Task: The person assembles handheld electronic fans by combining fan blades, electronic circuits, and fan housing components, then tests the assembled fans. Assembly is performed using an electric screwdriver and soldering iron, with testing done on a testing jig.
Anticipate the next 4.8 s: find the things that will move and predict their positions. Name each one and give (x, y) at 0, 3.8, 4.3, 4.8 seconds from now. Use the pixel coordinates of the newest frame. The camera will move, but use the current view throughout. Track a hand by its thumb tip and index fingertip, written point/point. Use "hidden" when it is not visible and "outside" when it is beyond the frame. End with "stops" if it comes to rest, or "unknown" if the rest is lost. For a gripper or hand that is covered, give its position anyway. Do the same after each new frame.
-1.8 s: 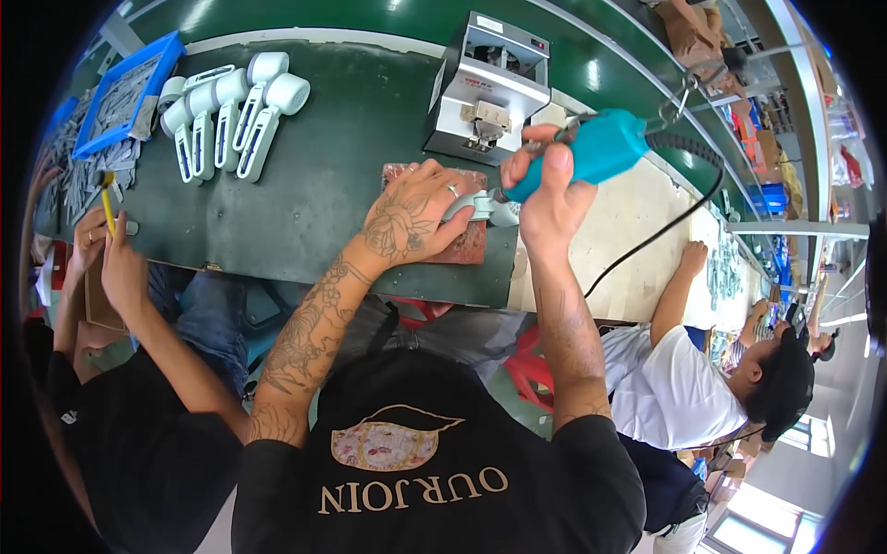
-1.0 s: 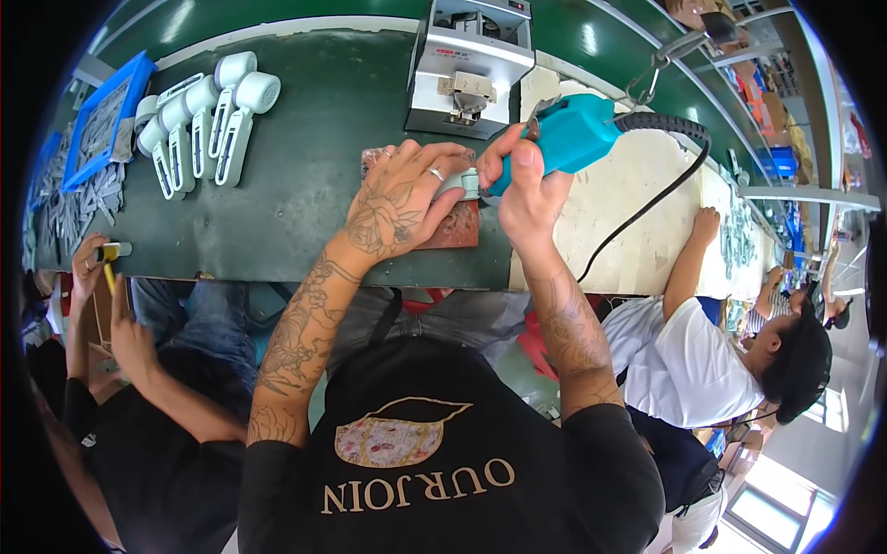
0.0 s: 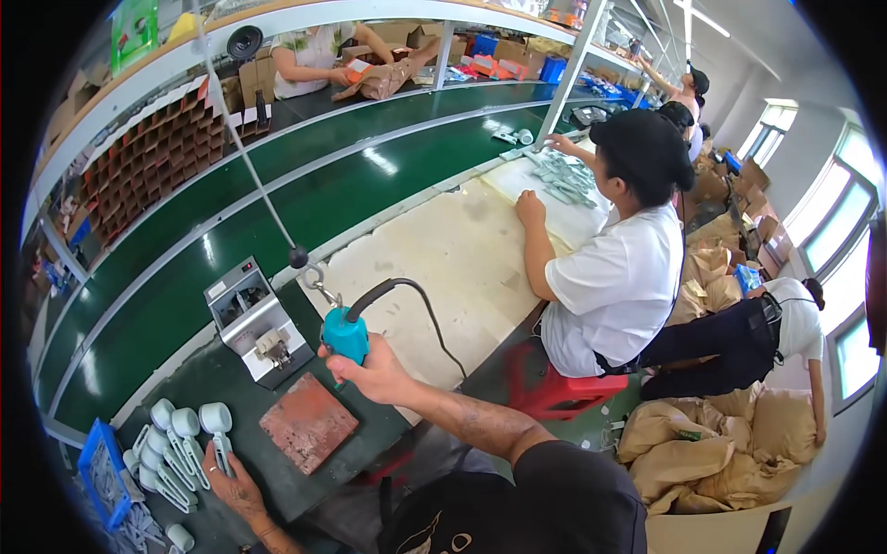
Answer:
teal electric screwdriver: (345, 337) (330, 302) (321, 301) (272, 318)
right hand: (327, 354)/(323, 348) (312, 324)/(308, 300) (308, 324)/(306, 302) (283, 343)/(280, 307)

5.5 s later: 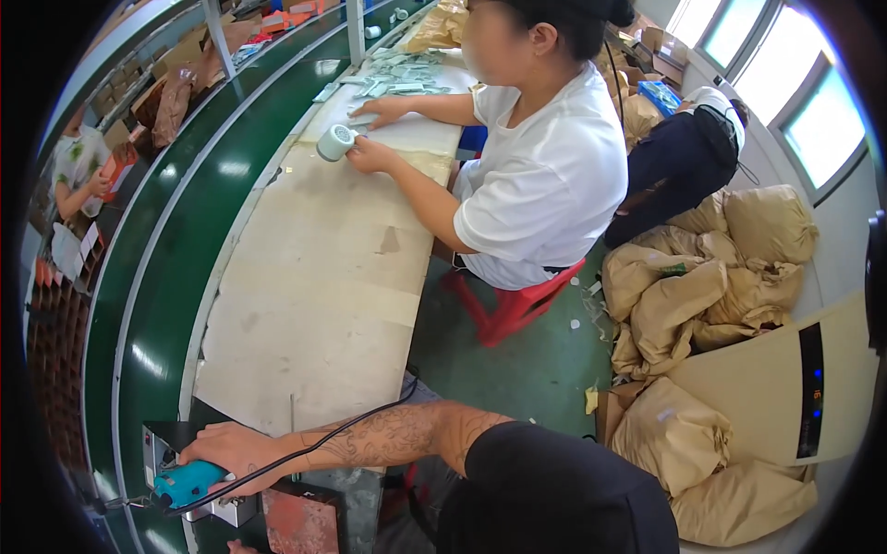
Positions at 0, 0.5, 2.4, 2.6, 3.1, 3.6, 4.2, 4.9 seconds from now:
teal electric screwdriver: (188, 482) (186, 486) (188, 489) (188, 491) (194, 488) (259, 453) (320, 502) (277, 523)
pale mint handheld fan: (344, 140) (344, 140) (344, 140) (344, 140) (344, 140) (344, 140) (271, 320) (294, 497)
left hand: (229, 548)/(238, 542) (231, 549)/(238, 542) (232, 544)/(240, 540) (231, 543)/(240, 539) (230, 540)/(235, 537) (207, 505)/(205, 497) (269, 316)/(263, 329) (297, 499)/(279, 493)
right hand: (222, 497)/(190, 461) (218, 500)/(190, 468) (221, 503)/(183, 467) (221, 504)/(186, 470) (219, 505)/(187, 472) (282, 471)/(244, 430) (360, 510)/(314, 471) (304, 544)/(267, 509)

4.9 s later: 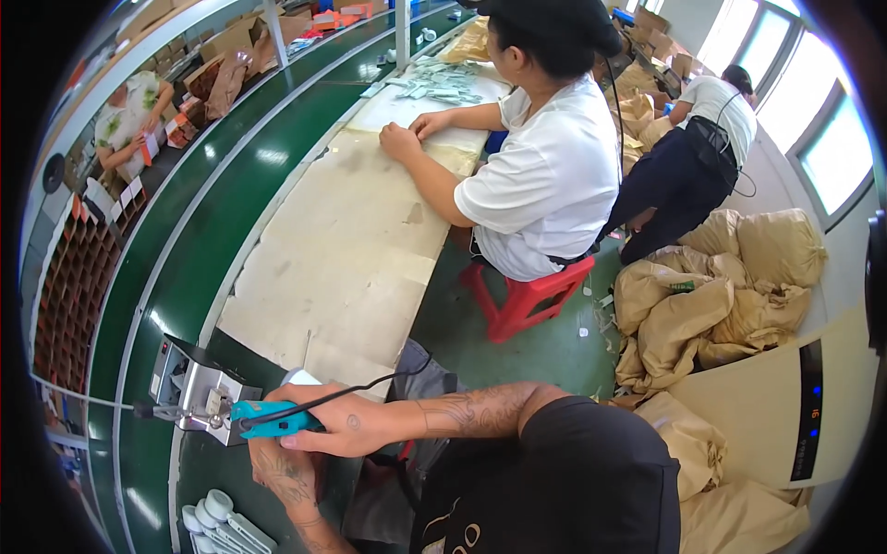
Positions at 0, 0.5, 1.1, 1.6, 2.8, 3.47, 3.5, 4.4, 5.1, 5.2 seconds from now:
teal electric screwdriver: (273, 418) (251, 406) (191, 381) (177, 388) (207, 398) (179, 394) (179, 395) (220, 409) (232, 390) (236, 383)
pale mint handheld fan: (298, 388) (286, 458) (299, 422) (281, 424) stops
left hand: (295, 420)/(279, 414) (296, 440)/(278, 434) (300, 426)/(288, 423) (293, 424)/(269, 413) (292, 424)/(270, 421) (285, 430)/(268, 416) (285, 431)/(269, 417) (288, 430)/(272, 419) (288, 435)/(273, 421) (293, 439)/(273, 420)
right hand: (292, 443)/(268, 405) (272, 433)/(270, 409) (197, 375)/(207, 377) (180, 403)/(188, 396) (214, 406)/(228, 402) (184, 403)/(193, 399) (185, 405)/(194, 400) (235, 415)/(243, 406) (230, 405)/(232, 401) (237, 391)/(236, 385)

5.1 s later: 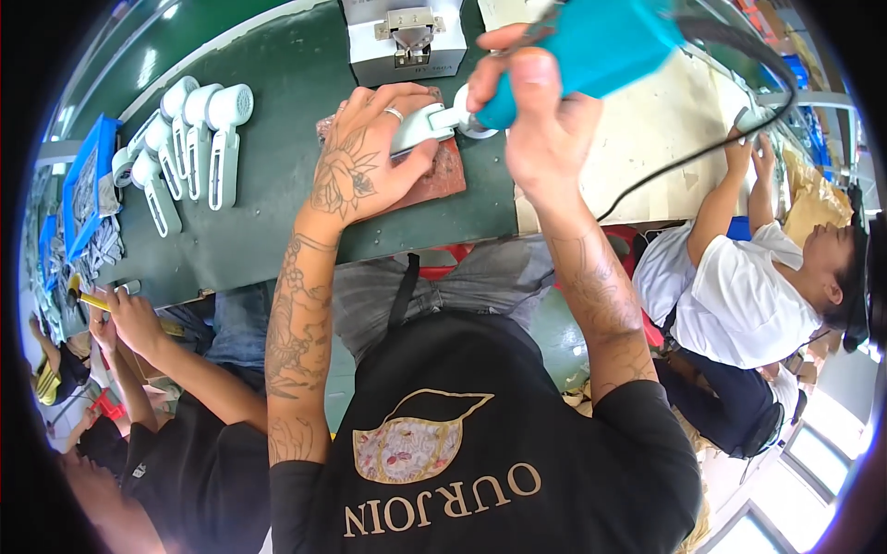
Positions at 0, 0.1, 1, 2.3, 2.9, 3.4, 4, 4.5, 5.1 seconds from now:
teal electric screwdriver: (589, 55) (621, 67) (425, 32) stops
pale mint handheld fan: (438, 123) (440, 121) (395, 162) (367, 180) (364, 182) (372, 186) stops
green-handled manual screwdriver: hidden hidden (491, 119) (491, 119) (537, 178) (471, 215) (468, 211) (461, 217) (457, 216)
left hand: (426, 137)/(428, 106) (423, 145)/(429, 106) (412, 218)/(391, 155) (361, 238)/(357, 190) (360, 232)/(348, 189) (366, 232)/(356, 190) stops
right hand: (521, 47)/(482, 42) (559, 56)/(517, 44) (428, 217)/(444, 150) (487, 154)/(479, 134) (513, 183)/(534, 156) (450, 234)/(485, 188) (443, 226)/(475, 184) (436, 236)/(463, 195) (436, 234)/(466, 188)

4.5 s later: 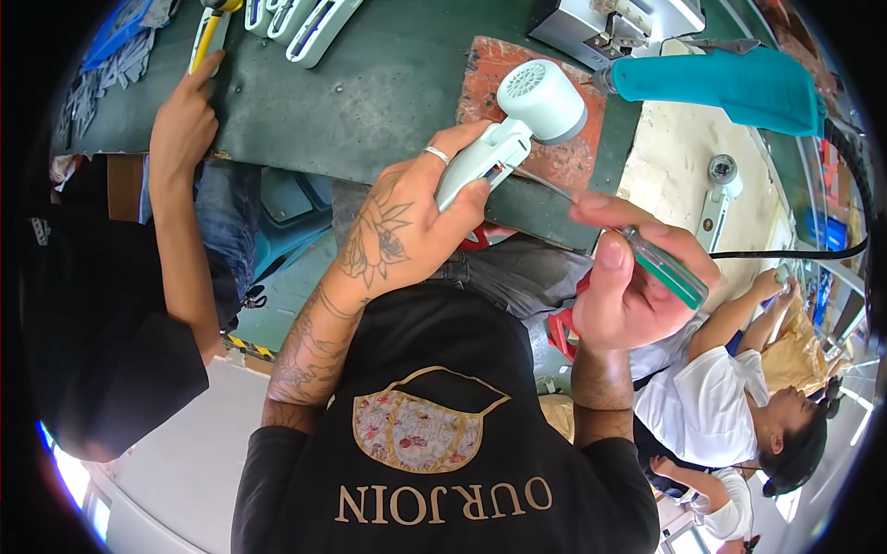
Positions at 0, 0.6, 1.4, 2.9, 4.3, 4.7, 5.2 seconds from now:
pale mint handheld fan: (509, 138) (508, 136) (508, 136) (511, 139) (507, 131) (426, 53) (423, 7)
green-handled manual screwdriver: (635, 242) (634, 241) (635, 241) (629, 270) (629, 297) (625, 232) (619, 173)
left hand: (476, 183)/(485, 130) (475, 182)/(483, 129) (475, 179)/(484, 125) (475, 181)/(484, 130) (471, 177)/(476, 131) (429, 109)/(402, 52) (393, 50)/(382, 14)
right hand: (594, 243)/(648, 224) (598, 241)/(657, 222) (599, 238)/(657, 220) (586, 260)/(642, 232) (574, 274)/(636, 262) (616, 220)/(620, 202) (647, 159)/(686, 129)

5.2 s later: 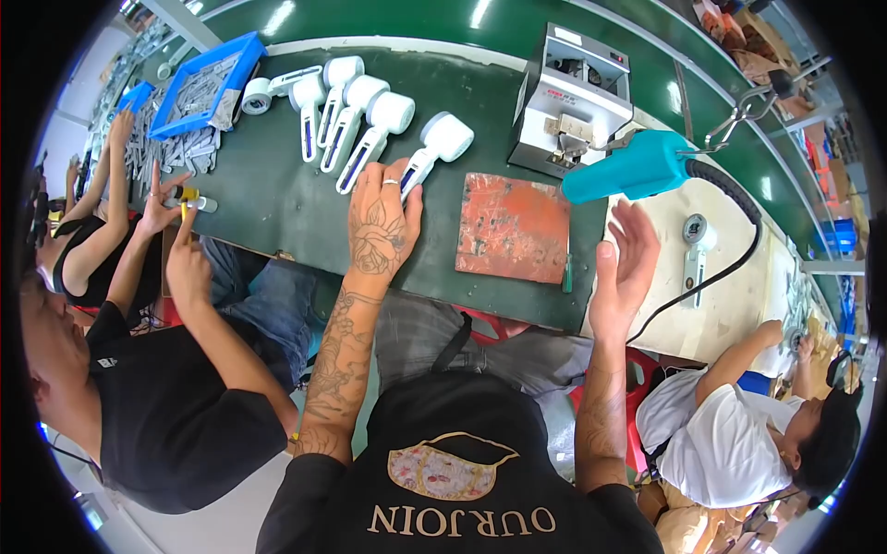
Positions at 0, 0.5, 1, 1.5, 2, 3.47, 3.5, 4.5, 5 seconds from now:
teal electric screwdriver: (631, 168) (695, 221) (752, 340) (749, 360) (728, 279) (649, 154) (650, 153) (643, 116) (665, 181)
pale mint handheld fan: (430, 154) (394, 120) (379, 126) stops
pale mint handheld fan: (696, 255) (696, 255) (696, 255) (679, 235) (570, 239) (558, 225) stops
left hand: (413, 188)/(403, 161) (374, 151)/(360, 133) (692, 275)/(676, 247) (673, 247)/(668, 230) (557, 238)/(562, 218) (559, 240)/(558, 202) (559, 240)/(557, 202) (550, 226)/(555, 198) (551, 226)/(559, 198)
right hand: (601, 243)/(634, 207) (640, 227)/(659, 192) (740, 368)/(713, 292) (722, 379)/(701, 320) (710, 279)/(681, 249) (619, 150)/(601, 158) (618, 151)/(601, 161) (618, 108)/(600, 118) (631, 173)/(610, 171)

